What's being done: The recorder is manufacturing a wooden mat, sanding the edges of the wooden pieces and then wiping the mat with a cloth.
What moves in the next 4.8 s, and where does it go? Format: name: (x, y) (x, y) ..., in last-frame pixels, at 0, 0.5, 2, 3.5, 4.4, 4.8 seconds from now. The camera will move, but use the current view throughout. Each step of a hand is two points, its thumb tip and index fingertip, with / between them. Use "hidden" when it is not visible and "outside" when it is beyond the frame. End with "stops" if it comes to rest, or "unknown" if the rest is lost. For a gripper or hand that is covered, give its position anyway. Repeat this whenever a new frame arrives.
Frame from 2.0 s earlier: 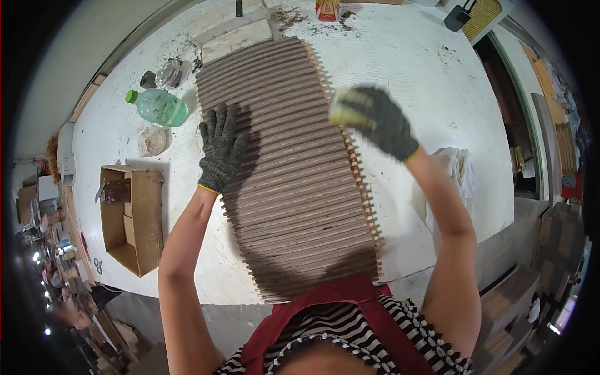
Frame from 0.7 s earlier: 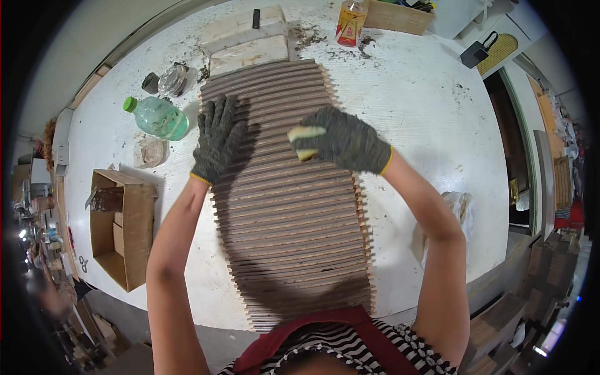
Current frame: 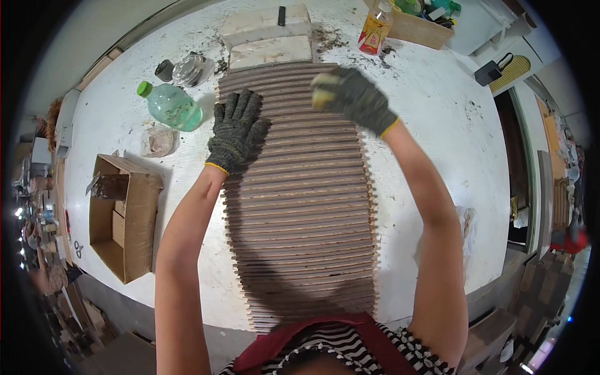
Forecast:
yellow sponge: (325, 91) (306, 98) (296, 61) (312, 67) (304, 82) (302, 79)
left hand: (262, 128)/(261, 101) (264, 124)/(259, 98) (227, 99)/(219, 83) (229, 98)/(219, 84) (223, 112)/(215, 96) (224, 111)/(217, 96)
right hand: (321, 109)/(317, 89) (308, 110)/(300, 95) (285, 64)/(303, 48) (295, 67)/(316, 45) (318, 72)/(319, 59) (293, 85)/(310, 55)

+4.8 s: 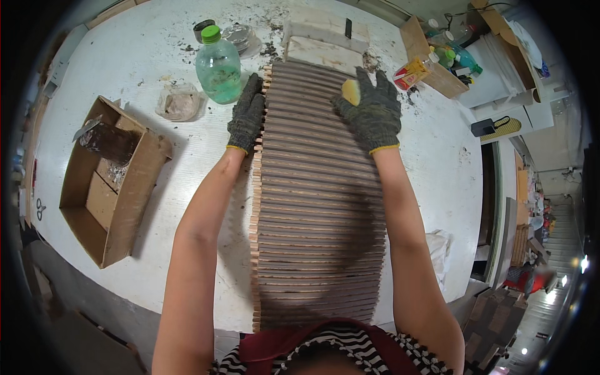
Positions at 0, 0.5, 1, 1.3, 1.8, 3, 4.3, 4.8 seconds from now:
yellow sponge: (352, 93) (376, 103) (347, 105) (273, 86) (371, 125) (374, 221) (405, 249) (398, 274)
left hand: (260, 95)/(255, 77) (259, 95)/(255, 76) (264, 96)/(258, 77) (259, 96)/(248, 79) (235, 127)/(228, 107) (243, 288)/(229, 254) (269, 320)/(274, 297) (275, 321)/(277, 297)
right hand: (344, 95)/(366, 75) (373, 100)/(381, 89) (336, 109)/(355, 94) (265, 93)/(287, 67) (364, 131)/(367, 119) (366, 234)/(373, 218) (393, 262)/(388, 258) (394, 282)/(384, 285)

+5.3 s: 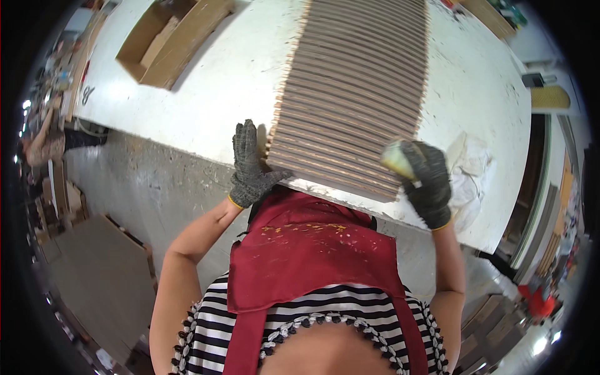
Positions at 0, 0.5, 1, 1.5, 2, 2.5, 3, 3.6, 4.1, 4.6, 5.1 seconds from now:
yellow sponge: (398, 159) (331, 73) (316, 29) (275, 160) (375, 184) (319, 133) (290, 141) (323, 28) (413, 44) (293, 132) (233, 32)
left hand: (293, 174)/(259, 126) (300, 174)/(260, 131) (301, 173)/(255, 130) (297, 168)/(257, 132) (301, 170)/(254, 127) (297, 175)/(275, 122) (296, 179)/(273, 128) (295, 181)/(272, 130) (284, 177)/(262, 123) (286, 141)/(276, 90) (244, 53)/(241, 20)
right hand: (397, 171)/(398, 148) (330, 98)/(319, 70) (323, 47)/(315, 22) (282, 174)/(261, 155) (384, 189)/(363, 178) (339, 137)/(320, 122) (313, 135)/(296, 114) (337, 39)/(331, 21) (413, 44)/(416, 33) (290, 145)/(295, 109) (342, 150)/(352, 122)

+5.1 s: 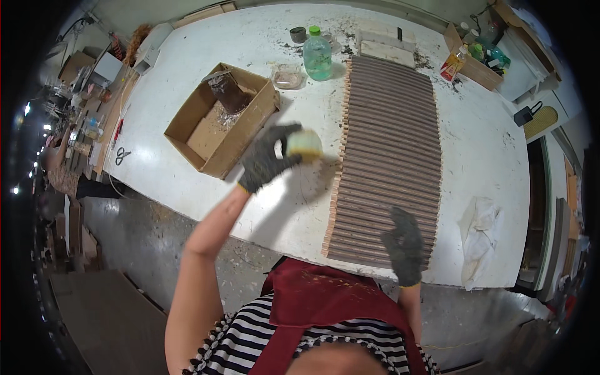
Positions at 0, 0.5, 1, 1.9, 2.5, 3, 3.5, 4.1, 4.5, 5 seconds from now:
yellow sponge: (304, 145) (287, 66) (289, 76) stops
white cloth: (479, 234) (479, 234) (480, 223) (392, 242) (409, 228) (404, 239) (336, 249) (327, 243) (452, 264) (380, 236)
left hand: (304, 159)/(299, 126) (277, 74)/(280, 54) (269, 78)/(271, 60) (338, 251)/(340, 214) (340, 255)/(331, 207) (337, 258)/(325, 213) (328, 258)/(323, 219) (323, 246)/(321, 211) (335, 253)/(326, 208) (322, 249)/(325, 221)
right hand: (385, 236)/(392, 214) (473, 262)/(483, 258) (475, 236)/(490, 235) (395, 255)/(405, 238) (411, 234)/(418, 220) (409, 244)/(423, 231) (306, 241)/(313, 222) (334, 253)/(332, 236) (457, 262)/(465, 255) (377, 246)/(387, 233)

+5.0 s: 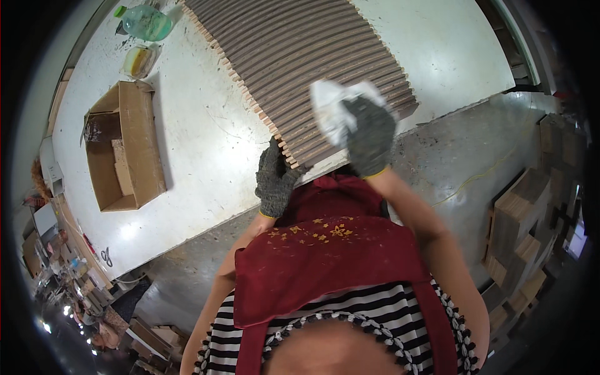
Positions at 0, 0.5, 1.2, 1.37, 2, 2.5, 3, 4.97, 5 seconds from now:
white cloth: (339, 110) (260, 206) (264, 157) (302, 117) (279, 97) (340, 17) (243, 62) (209, 28) (192, 39)
left hand: (299, 166)/(278, 139) (293, 169)/(271, 144) (287, 167)/(275, 146) (281, 167)/(266, 147) (253, 121)/(251, 106) (237, 83)/(223, 76) (227, 83)/(218, 73) (199, 29)/(201, 22) (196, 30)/(200, 21)
right hand: (346, 121)/(344, 101) (265, 195)/(253, 179) (264, 153)/(261, 132) (327, 97)/(319, 76) (257, 115)/(258, 93) (346, 28)/(354, 15) (263, 62)/(254, 39) (180, 37)/(178, 28) (181, 33)/(180, 24)

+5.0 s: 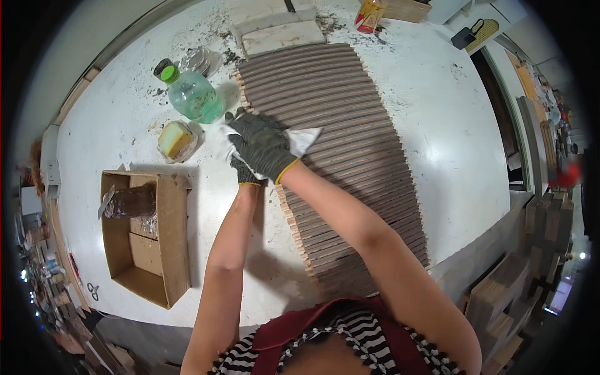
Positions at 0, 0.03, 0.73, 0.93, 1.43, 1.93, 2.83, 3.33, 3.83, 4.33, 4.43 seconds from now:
white cloth: (267, 142) (247, 151) (263, 107) (288, 82) (267, 73) (336, 50) (245, 85) (287, 64) (358, 46) (281, 69) (303, 63)
left hand: (249, 125)/(251, 112) (246, 127)/(252, 113) (246, 109)/(247, 100) (248, 101)/(237, 92) (245, 94)/(234, 85) (246, 88)/(232, 73) (256, 104)/(245, 96) (240, 89)/(236, 72) stops
right hand: (234, 141)/(232, 124) (238, 139)/(235, 122) (237, 114)/(241, 94) (307, 77)/(300, 66) (252, 75)/(258, 64) (345, 49)/(350, 43) (242, 71)/(235, 62) (294, 64)/(287, 55) (357, 39)/(358, 34) (294, 58)/(293, 56) (319, 53)/(317, 51)

